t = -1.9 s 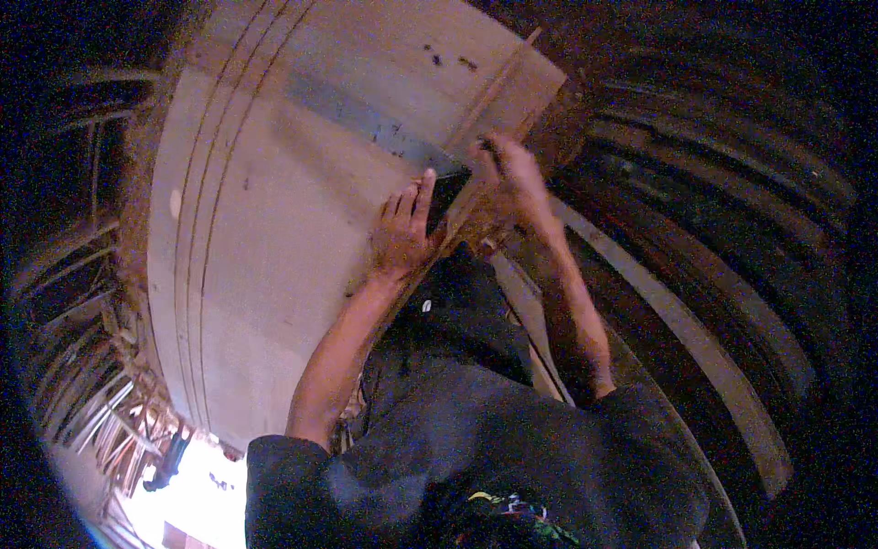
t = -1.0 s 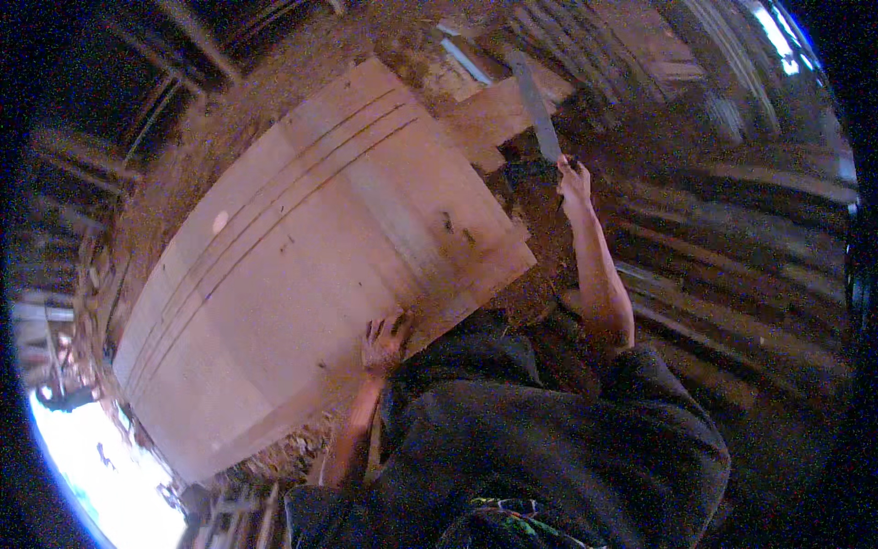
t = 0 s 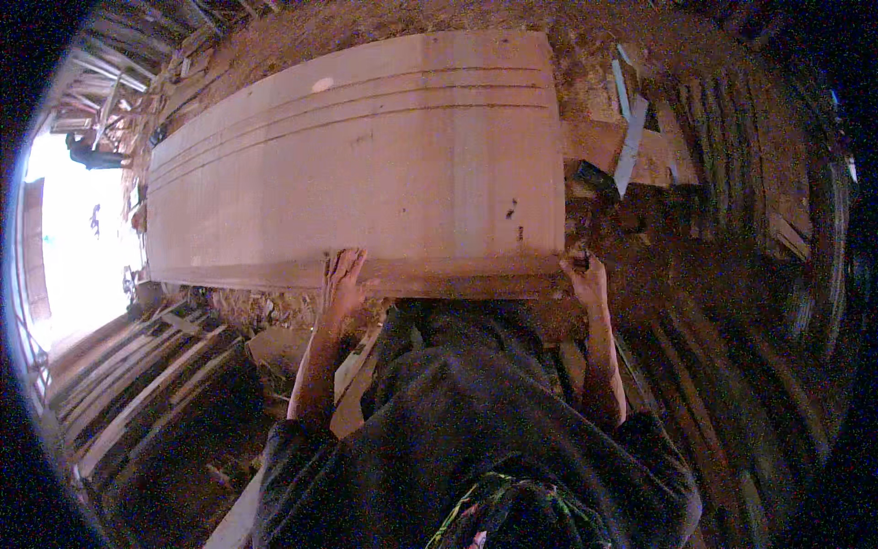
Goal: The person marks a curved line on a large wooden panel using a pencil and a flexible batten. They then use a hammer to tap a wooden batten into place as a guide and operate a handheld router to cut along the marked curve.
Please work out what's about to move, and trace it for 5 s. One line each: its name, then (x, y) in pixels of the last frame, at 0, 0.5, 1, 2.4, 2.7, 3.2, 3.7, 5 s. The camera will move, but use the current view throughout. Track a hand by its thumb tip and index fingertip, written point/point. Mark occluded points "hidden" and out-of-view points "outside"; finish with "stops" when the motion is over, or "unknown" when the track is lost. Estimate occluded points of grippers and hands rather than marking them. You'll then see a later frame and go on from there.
long thin wooden batten: (359, 273) (342, 230) (342, 135) (285, 158) (292, 157) (303, 158) (305, 137) (339, 144)
black pencil: (583, 259) (579, 230) (563, 142) (563, 172) (581, 171) (591, 173) (564, 164) (561, 154)
left hand: (374, 281)/(364, 251) (352, 251)/(346, 229) (326, 160)/(329, 142) (330, 179)/(323, 155) (342, 176)/(338, 154) (345, 173)/(341, 154) (316, 176)/(315, 158) (312, 168)/(309, 151)
right hand: (563, 259)/(573, 255) (574, 221)/(573, 221) (541, 137)/(552, 142) (548, 164)/(560, 161) (566, 160)/(585, 156) (579, 161)/(593, 161) (548, 159)/(560, 162) (535, 157)/(553, 153)

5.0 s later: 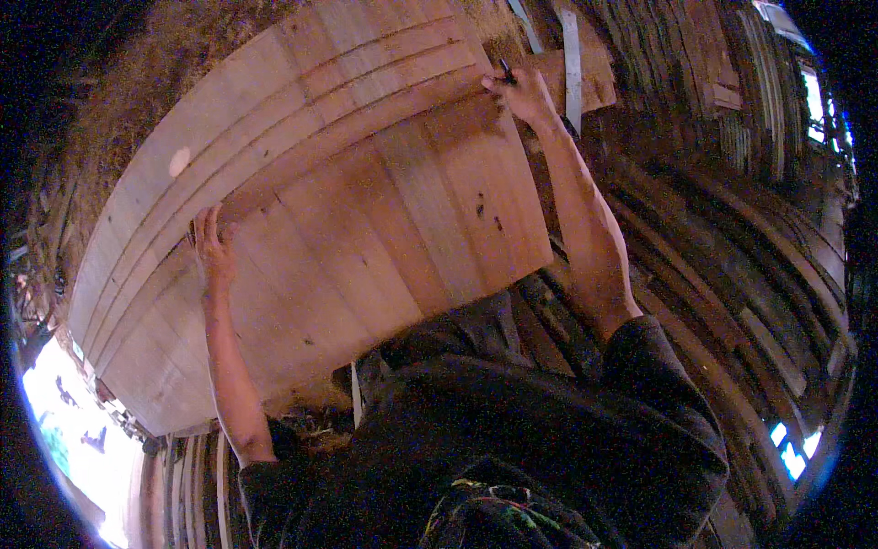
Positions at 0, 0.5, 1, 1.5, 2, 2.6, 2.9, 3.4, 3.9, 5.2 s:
long thin wooden batten: (261, 188) (273, 164) (263, 147) (251, 176) (288, 195) (308, 205) (312, 207) (311, 207) (304, 218) (327, 239)
black pencil: (506, 71) (515, 58) (517, 50) (529, 77) (565, 117) (603, 141) (608, 138) (602, 134) (592, 137) (633, 152)
left hand: (233, 221)/(217, 204) (220, 219)/(203, 200) (188, 226)/(172, 209) (156, 282)/(142, 261) (159, 325)/(146, 291) (157, 347)/(141, 319) (161, 345)/(144, 320) (166, 345)/(147, 317) (205, 312)/(193, 282) (227, 321)/(202, 296)
right hand: (480, 85)/(493, 72) (486, 65)/(497, 57) (490, 54)/(506, 52) (511, 68)/(520, 75) (556, 106)/(562, 107) (591, 136)/(603, 110) (597, 135)/(609, 111) (593, 132)/(604, 112) (570, 127)/(571, 126) (607, 134)/(606, 130)

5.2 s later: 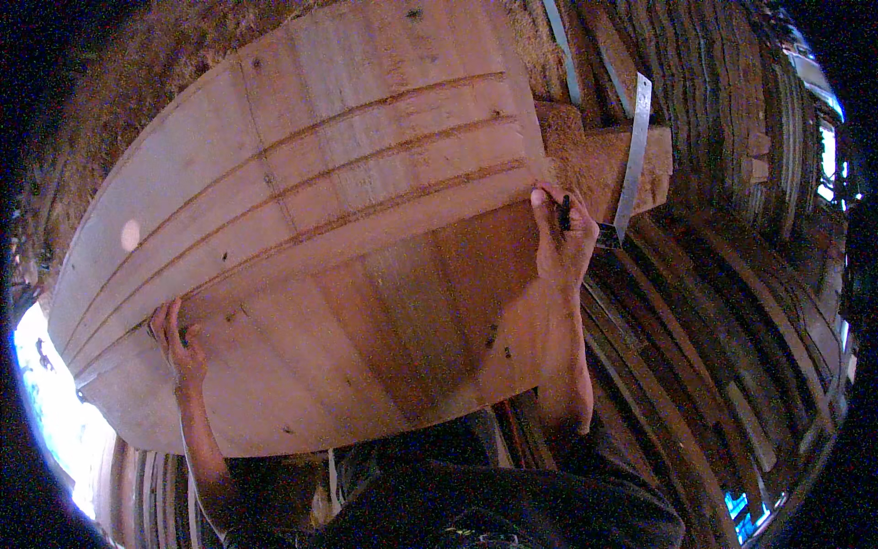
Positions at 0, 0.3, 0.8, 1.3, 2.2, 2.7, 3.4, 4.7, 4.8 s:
long thin wooden batten: (261, 277) (258, 286) (250, 296) (247, 306) (190, 362) (185, 349) (190, 339) (174, 357) (174, 356)
black pencil: (565, 211) (570, 222) (568, 231) (583, 231) hidden hidden hidden hidden hidden
left hand: (192, 324)/(175, 300) (191, 332)/(172, 309) (185, 341)/(167, 318) (192, 347)/(171, 324) (152, 396)/(133, 374) (152, 385)/(135, 366) (158, 369)/(145, 349) (113, 387)/(105, 372) (115, 385)/(105, 371)
right hand: (537, 192)/(541, 186) (541, 201)/(545, 196) (535, 209)/(541, 203) (547, 214)/(558, 211) (650, 223)/(662, 209) (647, 200)/(659, 190) (641, 191)/(653, 184) (641, 177)/(653, 171) (640, 175)/(652, 170)

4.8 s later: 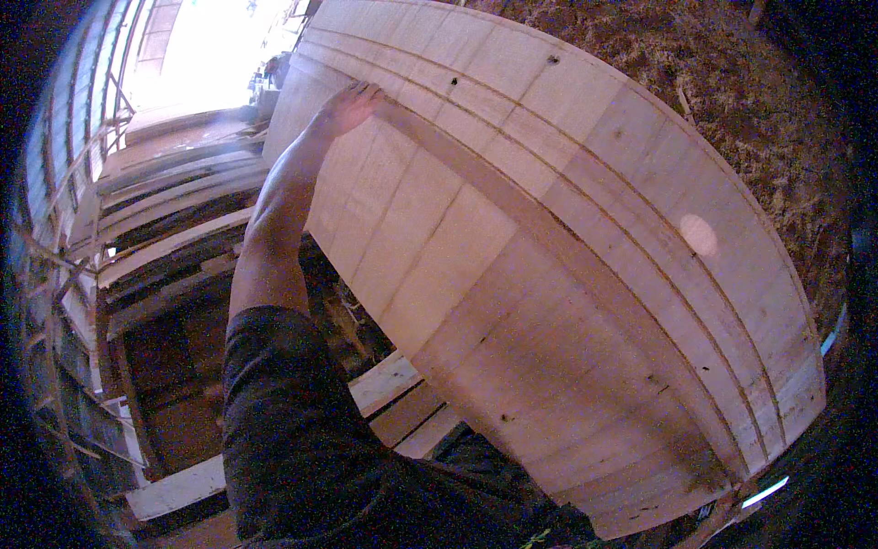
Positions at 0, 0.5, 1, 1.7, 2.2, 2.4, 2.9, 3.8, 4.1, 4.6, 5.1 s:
long thin wooden batten: (508, 200) (533, 212) (607, 289) (730, 397) (739, 438) (740, 448) (734, 467) (720, 477) (719, 471) (701, 426) (663, 354)
black pencil: hidden hidden (730, 476) (754, 479) (754, 492) (751, 496) (736, 514) (721, 530) (722, 524) (734, 508) (751, 512)
left hand: (369, 107)/(378, 90) (377, 94)/(379, 77) (586, 272)/(592, 230) (685, 345)/(707, 302) (689, 355)/(708, 309) (688, 364)/(717, 329) (667, 378)/(705, 361) (656, 407)/(680, 364) (656, 400)/(680, 360) (657, 353)/(688, 329) (559, 239)/(575, 191)
right hand: (745, 466)/(748, 470) (736, 473)/(739, 476) (734, 455)/(736, 456) (756, 470)/(753, 470) (756, 492)/(751, 490) (755, 497)/(748, 494) (733, 512)/(749, 510) (728, 522)/(731, 524) (729, 516)/(730, 519) (744, 497)/(739, 495) (758, 496)/(759, 492)

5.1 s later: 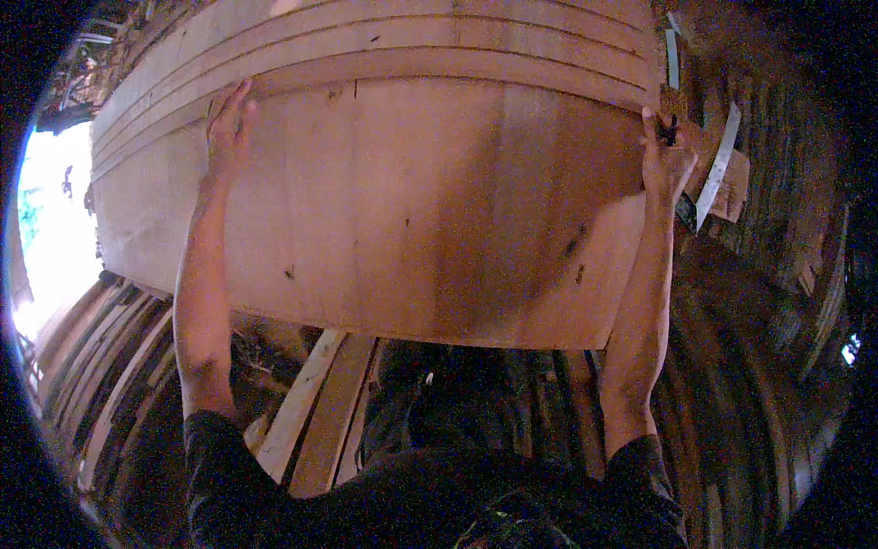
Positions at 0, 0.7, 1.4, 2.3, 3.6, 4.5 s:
long thin wooden batten: (305, 74) (293, 58) (252, 35) (255, 34) (250, 36) hidden
black pencil: (668, 130) (627, 85) (510, 55) (471, 52) stops
left hand: (250, 102)/(244, 79) (221, 101)/(222, 76) (162, 90)/(167, 59) stops
right hand: (642, 106)/(655, 117) (690, 62)/(627, 51) (439, 35)/(459, 29) (403, 39)/(425, 31) stops

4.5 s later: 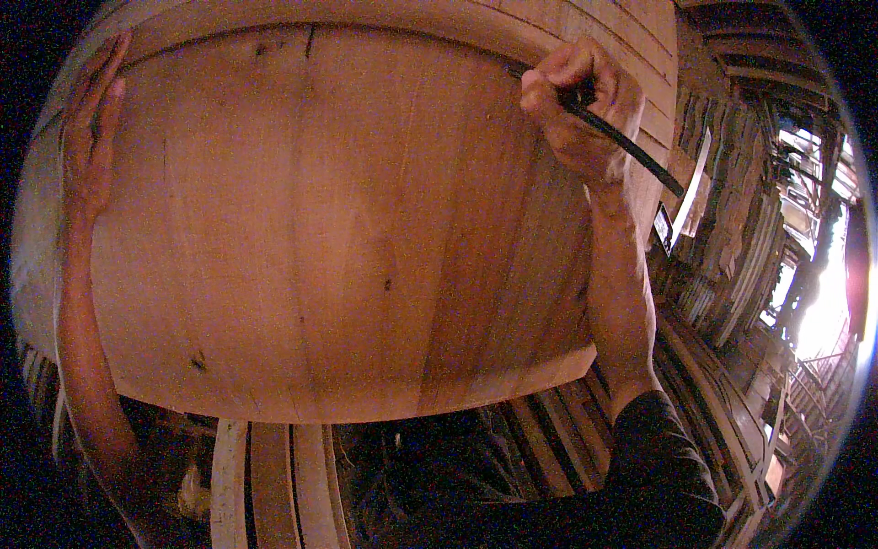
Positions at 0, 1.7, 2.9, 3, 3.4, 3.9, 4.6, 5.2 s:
long thin wooden batten: hidden (226, 36) (281, 25) (287, 24) (279, 25) (269, 25) (275, 26) (265, 26)
black pencil: (604, 128) (628, 93) (405, 73) stops
right hand: (516, 79)/(553, 84) (580, 60)/(579, 61) (335, 57)/(354, 45) (338, 56)/(357, 42) (336, 57)/(357, 46) (335, 52)/(357, 47) (323, 64)/(343, 52) (325, 59)/(351, 50)

